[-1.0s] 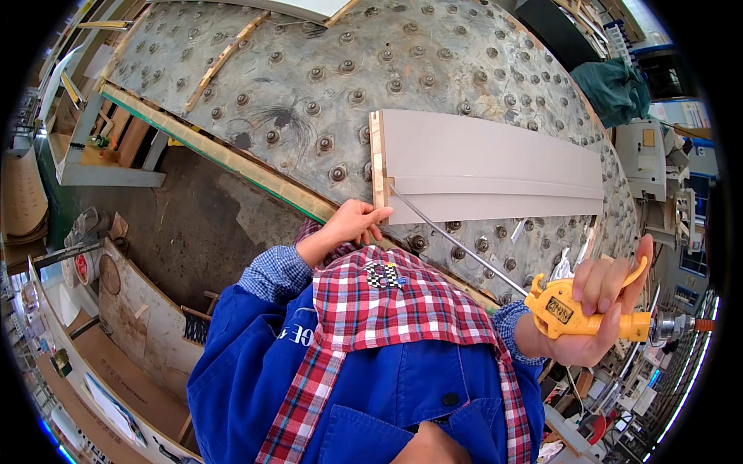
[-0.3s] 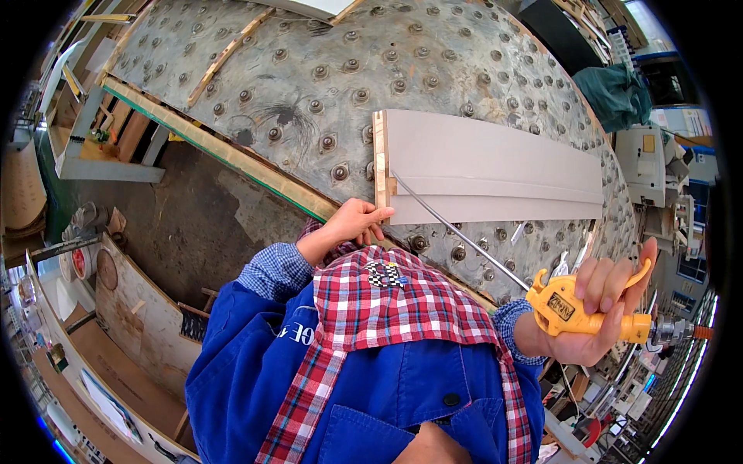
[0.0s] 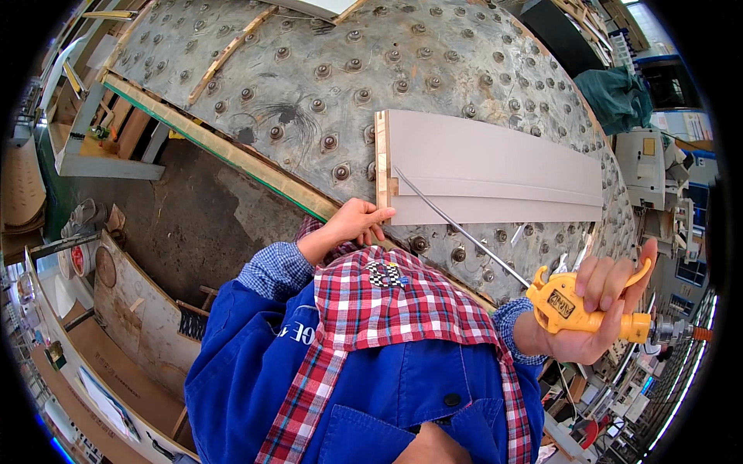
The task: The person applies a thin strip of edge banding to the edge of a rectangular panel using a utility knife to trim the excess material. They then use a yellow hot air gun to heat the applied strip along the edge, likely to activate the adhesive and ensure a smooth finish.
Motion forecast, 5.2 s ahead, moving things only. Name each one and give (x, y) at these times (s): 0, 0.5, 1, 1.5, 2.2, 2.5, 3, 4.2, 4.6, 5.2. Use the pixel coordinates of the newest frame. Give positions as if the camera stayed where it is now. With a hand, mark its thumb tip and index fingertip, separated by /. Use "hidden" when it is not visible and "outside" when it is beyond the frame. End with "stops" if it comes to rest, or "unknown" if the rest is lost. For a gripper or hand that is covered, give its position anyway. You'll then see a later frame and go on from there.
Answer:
yellow air blow gun with long metal nozzle: (572, 309) (579, 311) (596, 312) (613, 269) (631, 226) (642, 177) (621, 162) (617, 190) (622, 181) (634, 279)
left hand: (393, 209)/(383, 226) (391, 210)/(380, 228) (387, 210)/(377, 225) (385, 211)/(375, 227) (381, 212)/(370, 228) (374, 209)/(362, 228) (364, 205)/(353, 222) (358, 196)/(347, 213) (359, 191)/(343, 208) (363, 190)/(355, 215)
right hand: (622, 307)/(650, 234) (624, 307)/(654, 251) (642, 300)/(663, 257) (653, 241)/(667, 203) (659, 185)/(669, 159) (631, 142)/(671, 140) (605, 149)/(646, 155) (614, 174)/(629, 186) (613, 172)/(635, 184) (658, 252)/(663, 261)

